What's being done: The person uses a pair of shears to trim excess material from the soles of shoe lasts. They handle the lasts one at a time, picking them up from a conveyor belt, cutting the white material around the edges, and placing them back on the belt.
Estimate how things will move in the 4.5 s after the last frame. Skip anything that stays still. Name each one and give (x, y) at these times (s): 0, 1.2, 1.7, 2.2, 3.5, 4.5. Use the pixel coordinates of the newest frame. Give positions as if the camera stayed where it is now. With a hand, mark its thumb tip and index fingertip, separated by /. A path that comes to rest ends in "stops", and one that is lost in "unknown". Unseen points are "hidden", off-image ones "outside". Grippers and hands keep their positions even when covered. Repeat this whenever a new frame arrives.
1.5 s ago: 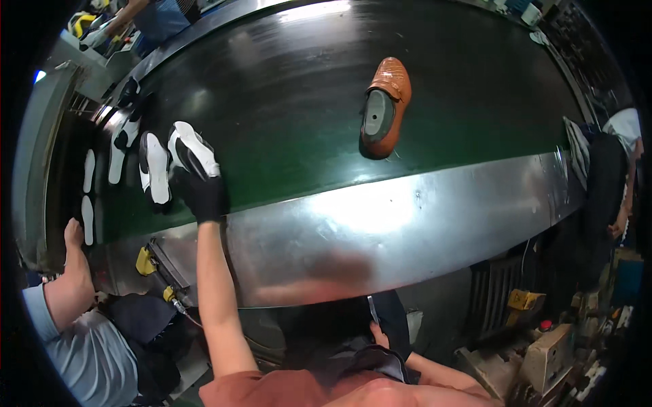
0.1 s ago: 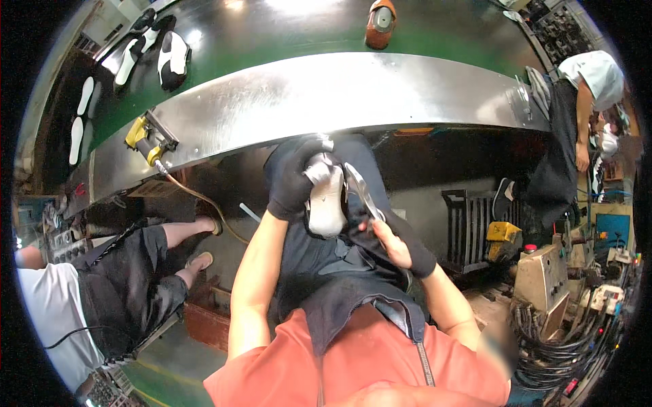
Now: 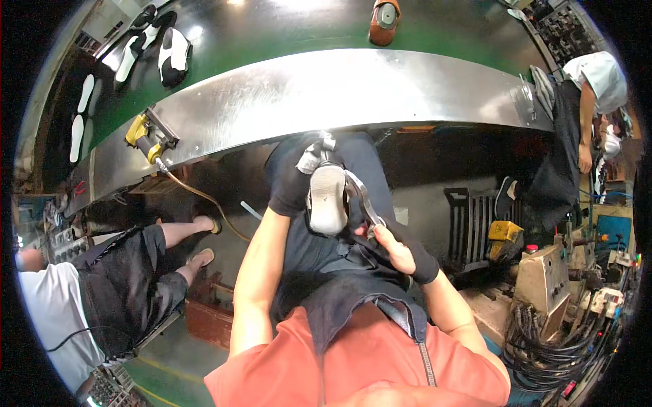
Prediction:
metal shears (pincer-like tool): (363, 199) (347, 198) (344, 206) hidden (350, 197) (334, 208)
black and white shoe on a last: (327, 195) (332, 198) (326, 197) (330, 218) (350, 198) (331, 201)
left hand: (319, 151)/(331, 145) (319, 158)/(332, 157) (317, 160)/(331, 161) (330, 220)/(332, 201) (350, 214)/(327, 192) (334, 205)/(311, 177)
right hand: (376, 225)/(360, 233) (357, 214)/(352, 230) (354, 221)/(344, 228) (341, 267)/(331, 254) (367, 208)/(379, 211) (359, 218)/(371, 215)

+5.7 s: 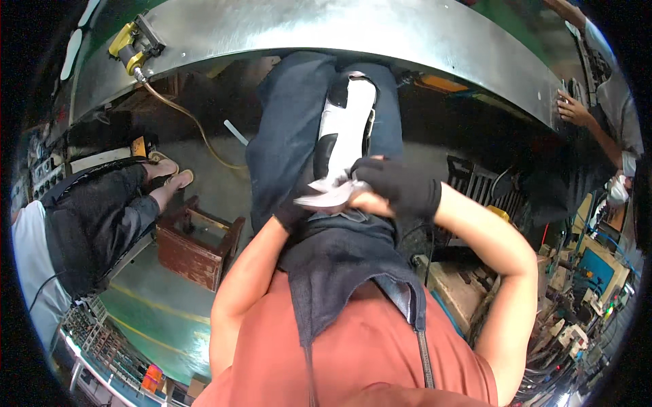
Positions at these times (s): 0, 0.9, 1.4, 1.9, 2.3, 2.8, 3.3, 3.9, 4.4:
metal shears (pincer-like tool): (334, 193) (414, 189) (360, 179) (357, 157) (342, 189) (373, 141) (323, 224) (403, 167) (403, 156)
black and white shoe on a last: (343, 137) (324, 138) (362, 136) (339, 121) (329, 112) (350, 129) (347, 127) (354, 133) (347, 127)
left hand: (332, 173)/(336, 155) (337, 116)/(310, 74) (351, 187)/(331, 152) (336, 151)/(328, 132) (330, 133)/(309, 110) (334, 106)/(344, 104) (347, 123)/(339, 102) (353, 118)/(340, 100) (358, 152)/(332, 94)
right hand: (355, 198)/(362, 185) (422, 210)/(422, 214) (375, 185)/(395, 186) (373, 166)/(390, 152) (358, 199)/(378, 190) (386, 154)/(400, 161) (359, 218)/(378, 206) (414, 187)/(422, 191) (407, 170)/(397, 188)

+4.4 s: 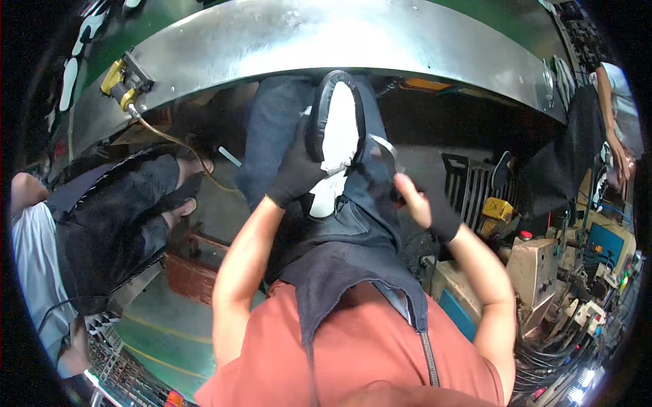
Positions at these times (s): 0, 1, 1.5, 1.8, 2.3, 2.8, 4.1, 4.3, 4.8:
metal shears (pincer-like tool): (388, 161) (356, 141) (380, 156) (352, 174) (331, 144) (338, 156) hidden (347, 164) (335, 157)
black and white shoe on a last: (334, 140) outside outside outside outside hidden hidden hidden hidden
black and white shoe on a last: outside outside (289, 162) (317, 161) (319, 148) (325, 144) (329, 215) (320, 162) (331, 152)
left hand: (344, 163)/(313, 111) outside (266, 141)/(259, 110) (310, 81)/(328, 92) (287, 89)/(330, 101) (307, 89)/(337, 100) (292, 167)/(315, 154) (302, 145)/(291, 119) (340, 179)/(308, 149)
right hand: (393, 174)/(387, 193) (364, 138)/(359, 135) (387, 168)/(370, 186) (363, 199)/(346, 217) (342, 164)/(333, 177) (348, 156)/(334, 182) (356, 256)/(347, 234) (352, 136)/(345, 170) (355, 171)/(372, 173)

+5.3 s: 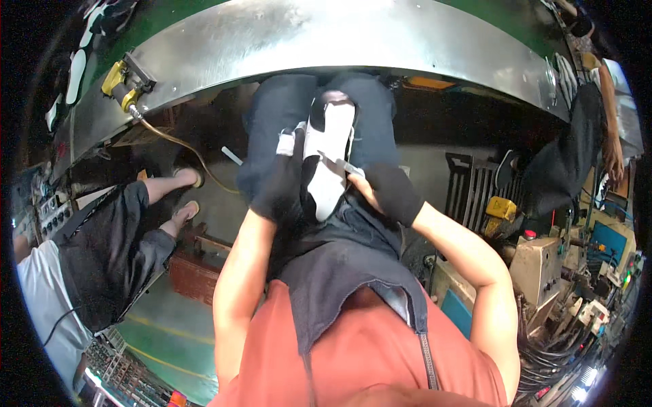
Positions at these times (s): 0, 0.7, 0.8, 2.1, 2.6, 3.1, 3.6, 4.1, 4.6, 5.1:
metal shears (pincer-like tool): (343, 166) (364, 192) (364, 193) (352, 223) (443, 184) (370, 184) (348, 169) (354, 174) (360, 172) (372, 142)
black and white shoe on a last: (328, 153) (341, 153) (343, 153) (345, 143) (294, 175) (365, 146) (335, 136) (337, 129) (336, 136) (351, 136)
left hand: (320, 148)/(316, 132) (332, 201)/(325, 182) (328, 194)/(328, 180) (346, 196)/(331, 169) (285, 181)/(269, 136) (349, 193)/(326, 154) (330, 182)/(309, 149) (323, 155)/(307, 131) (323, 155)/(315, 122) (360, 168)/(326, 119)
right hand: (353, 179)/(362, 176) (380, 201)/(381, 211) (377, 200)/(380, 210) (369, 240)/(382, 227) (446, 204)/(449, 211) (386, 198)/(394, 198) (361, 181)/(381, 168) (374, 188)/(391, 181) (372, 187)/(383, 185) (388, 156)/(397, 147)

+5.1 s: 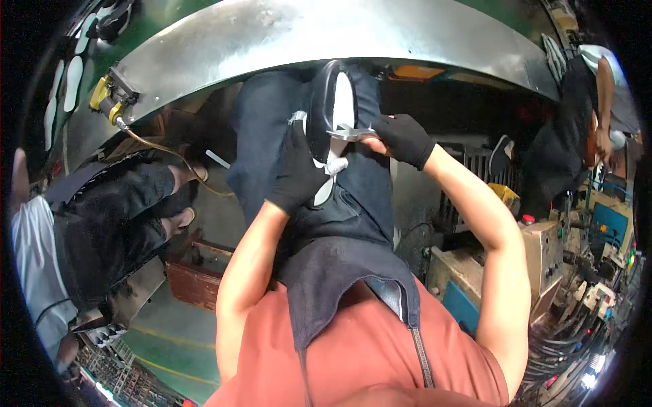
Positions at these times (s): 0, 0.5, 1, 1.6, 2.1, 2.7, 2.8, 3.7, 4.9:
metal shears (pincer-like tool): (350, 133) (371, 143) (347, 160) (338, 149) (383, 126) (350, 132) (351, 121) (372, 145) (312, 131)
black and white shoe on a last: (332, 130) (325, 133) (325, 134) (334, 136) (328, 139) outside stops
black and white shoe on a last: hidden hidden hidden (177, 8) (177, 8) (177, 8) (177, 8) (223, 129) (301, 144)
left hand: (340, 160)/(302, 115) (321, 134)/(302, 113) (325, 169)/(300, 118) (338, 155)/(310, 115) (340, 170)/(304, 113) outside outside (152, 127)/(158, 109) (288, 97)/(295, 80)
right hand: (368, 145)/(377, 136) (384, 157)/(404, 151) (362, 172)/(380, 162) (355, 160)/(367, 154) (385, 151)/(380, 168) (359, 135)/(350, 142) (355, 125)/(349, 132) (371, 158)/(359, 171) (320, 160)/(318, 171)

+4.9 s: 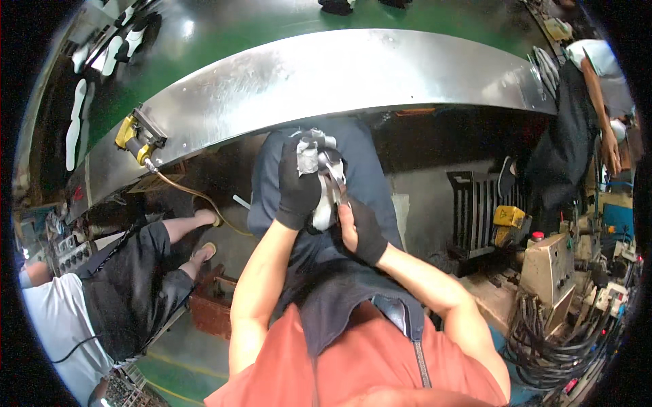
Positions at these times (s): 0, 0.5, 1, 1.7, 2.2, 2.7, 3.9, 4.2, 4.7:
metal shears (pincer-like tool): (335, 178) (334, 184) (337, 188) hidden hidden (364, 186) (340, 203) (359, 224) (370, 217)
black and white shoe on a last: (322, 185) (322, 184) (326, 188) (364, 254) (364, 218) (346, 185) (338, 182) (342, 185) (343, 178)
left hand: (314, 149)/(319, 134) (308, 136)/(332, 142) (315, 147)/(340, 149) (313, 222)/(321, 200) (299, 185)/(315, 174) (345, 202)/(319, 177) (335, 202)/(308, 173) (332, 234)/(326, 210) (344, 211)/(330, 190)
right hand: (343, 205)/(341, 214) (337, 202)/(333, 212) (344, 207)/(345, 220) (372, 289)/(358, 273) (351, 245)/(348, 252) (368, 171)/(366, 188) (355, 214)/(361, 211) (371, 229)/(384, 233) (383, 225)/(395, 224)

